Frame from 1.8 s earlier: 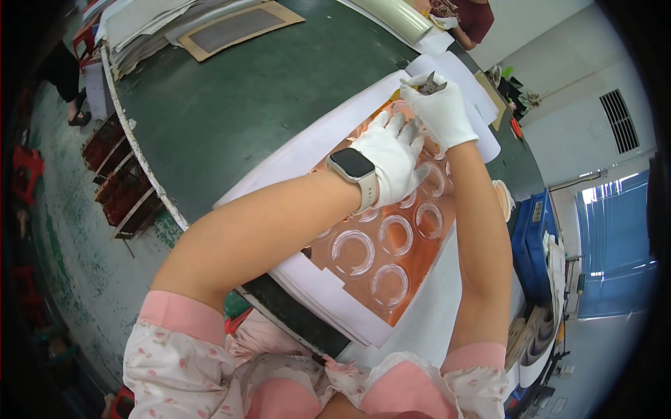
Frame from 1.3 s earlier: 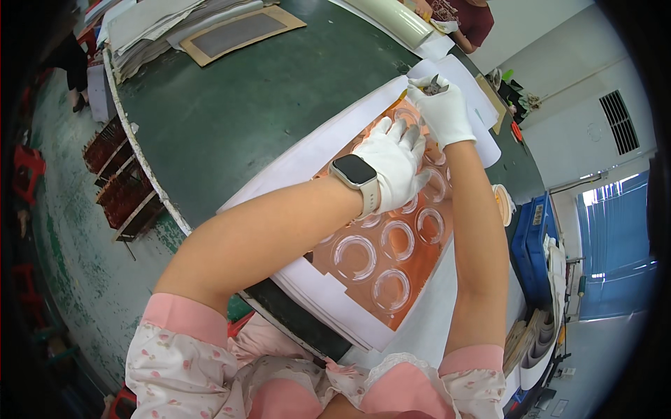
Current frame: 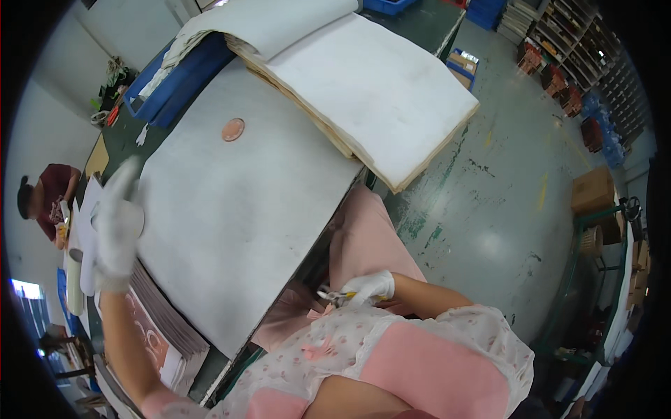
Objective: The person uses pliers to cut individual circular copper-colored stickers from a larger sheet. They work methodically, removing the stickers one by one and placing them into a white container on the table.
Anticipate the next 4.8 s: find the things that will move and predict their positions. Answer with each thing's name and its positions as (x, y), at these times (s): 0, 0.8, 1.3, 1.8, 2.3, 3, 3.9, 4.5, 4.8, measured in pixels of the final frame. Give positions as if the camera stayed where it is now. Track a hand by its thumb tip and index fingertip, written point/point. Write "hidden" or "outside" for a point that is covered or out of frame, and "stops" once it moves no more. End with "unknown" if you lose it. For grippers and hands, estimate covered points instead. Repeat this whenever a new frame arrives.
yellow-handled cutting pliers: (337, 296) (331, 285) (328, 283) (329, 273) (328, 275) (326, 276) (329, 276) (338, 276) (334, 288)
white paper sheet: (377, 94) (373, 96) (218, 18) (265, 19) stops
copper sheet of circular stickers: hidden hidden (327, 66) (335, 66) (338, 61) (340, 56) outside (112, 208) (195, 280)
left hand: (133, 213)/(122, 176) (318, 104)/(325, 100) (158, 46)/(157, 50) (354, 112)/(358, 84) (312, 66)/(323, 51) (367, 93)/(357, 68) outside (91, 240)/(77, 227) (274, 344)/(265, 338)
right hand: (347, 313)/(338, 316) (332, 294)/(322, 298) (331, 289)/(321, 292) (329, 283)/(321, 289) (327, 284)/(324, 291) (326, 285)/(328, 293) (325, 283)/(331, 292) (331, 285)/(339, 295) (328, 299)/(340, 304)

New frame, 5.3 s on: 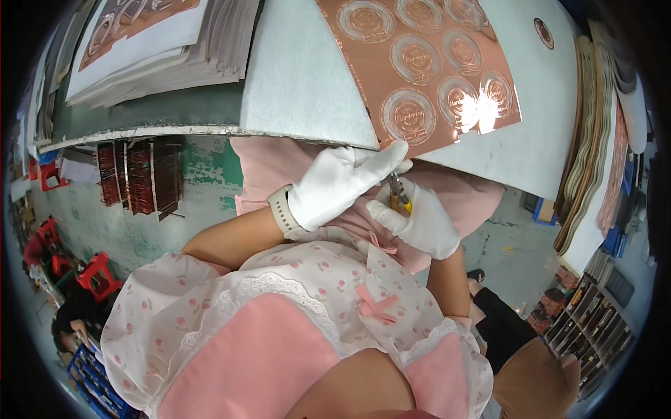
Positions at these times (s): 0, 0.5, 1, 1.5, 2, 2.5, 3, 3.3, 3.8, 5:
yellow-handled cutting pliers: (399, 196) (401, 198) (383, 203) (382, 197) (381, 196) (380, 196) (376, 197) (372, 197) (361, 199) (350, 206)
copper sheet of circular stickers: (425, 37) (418, 39) (402, 51) (402, 53) (402, 53) (405, 53) (408, 55) (412, 55) (399, 50) (399, 50)
left hand: (391, 156)/(395, 158) (387, 153)/(393, 172) (360, 165)/(371, 159) (366, 173)/(369, 166) (364, 163)/(372, 162) (360, 164)/(374, 154) (364, 167)/(372, 162) (358, 166)/(366, 154) (287, 133)/(333, 144) (360, 200)/(370, 191)
right hand: (374, 211)/(385, 200) (378, 217)/(387, 200) (360, 226)/(371, 201) (357, 215)/(371, 197) (357, 210)/(369, 193) (358, 211)/(370, 194) (347, 209)/(366, 204) (343, 210)/(361, 201) (328, 218)/(352, 201) (333, 221)/(326, 219)

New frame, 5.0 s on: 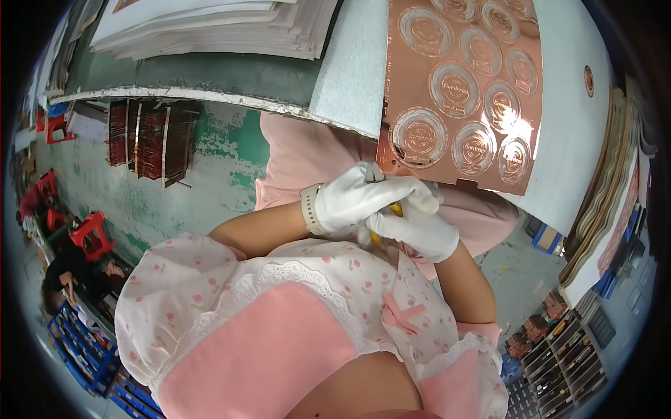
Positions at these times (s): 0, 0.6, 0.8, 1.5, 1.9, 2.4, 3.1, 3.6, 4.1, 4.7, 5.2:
yellow-handled cutting pliers: (391, 208) (392, 215) (392, 204) (393, 193) (392, 192) (377, 179) (431, 232) (470, 223) (465, 212) (459, 214) (460, 217)
copper sheet of circular stickers: (469, 69) (469, 69) (469, 69) (469, 69) (469, 69) (469, 69) (459, 61) (447, 51) (442, 54) stops
left hand: (403, 204)/(411, 196) (393, 248)/(425, 204) (396, 244)/(422, 197) (405, 222)/(423, 195) (408, 229)/(429, 200) (411, 205)/(405, 215) (366, 155)/(378, 150) (298, 131)/(288, 120) (417, 212)/(421, 202) (459, 174)/(440, 207) (465, 182)/(457, 197)
right hand: (373, 222)/(364, 218) (376, 231)/(375, 217) (377, 229)/(380, 210) (376, 221)/(383, 206) (383, 216)/(385, 200) (370, 201)/(371, 189) (412, 223)/(417, 215) (450, 213)/(444, 208) (442, 208)/(437, 207) (444, 209)/(433, 210) (451, 205)/(435, 209)

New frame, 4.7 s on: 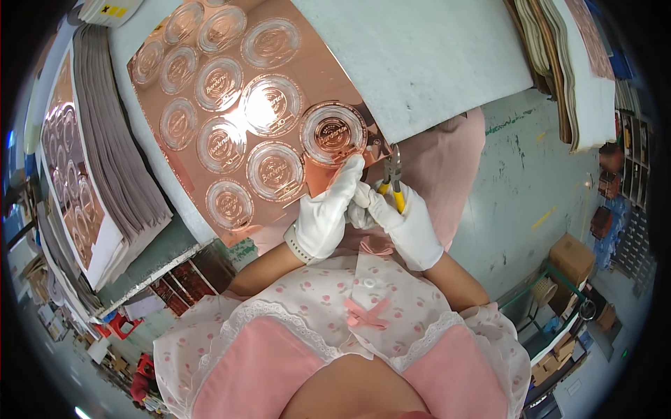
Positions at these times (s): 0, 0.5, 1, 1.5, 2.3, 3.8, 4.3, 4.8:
yellow-handled cutting pliers: (394, 181) (397, 183) (395, 191) (399, 193) (502, 180) (400, 216) stops
copper sheet of circular stickers: (235, 96) (236, 97) (235, 100) (241, 99) (224, 101) (261, 92) (257, 102) (253, 107)
left hand: (340, 165)/(360, 201) (355, 164)/(369, 176) (352, 173)/(363, 161) (359, 168)/(375, 190) (317, 187)/(337, 171) (329, 202)/(333, 210) (341, 193)/(350, 211) (340, 192)/(350, 209)
right hand: (370, 195)/(369, 199) (375, 184)/(369, 198) (377, 195)/(377, 204) (379, 199)/(369, 207) (473, 195)/(469, 189) (398, 233)/(401, 220) (402, 230)/(409, 215) (398, 230)/(412, 213)

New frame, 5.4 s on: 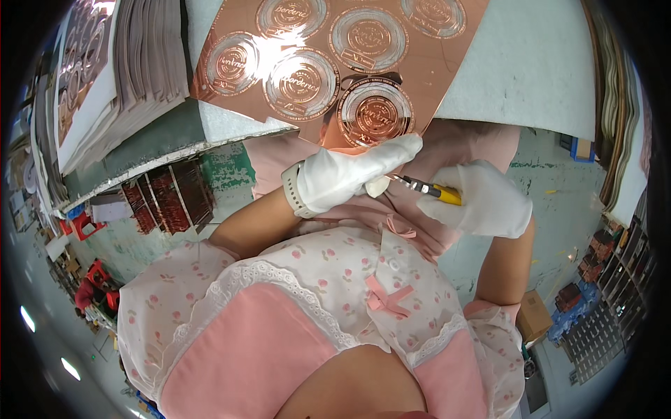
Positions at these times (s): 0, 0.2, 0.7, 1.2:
yellow-handled cutting pliers: (434, 191) (431, 192) (426, 216) (416, 209)
copper sheet of circular stickers: (342, 21) (342, 20) (355, 26) (378, 7)
left hand: (407, 147)/(415, 145) (412, 143)/(409, 146) (422, 155)/(426, 152) (412, 159)/(434, 133)
right hand: (430, 207)/(446, 197) (424, 204)/(442, 199) (420, 229)/(441, 224) (401, 206)/(414, 198)

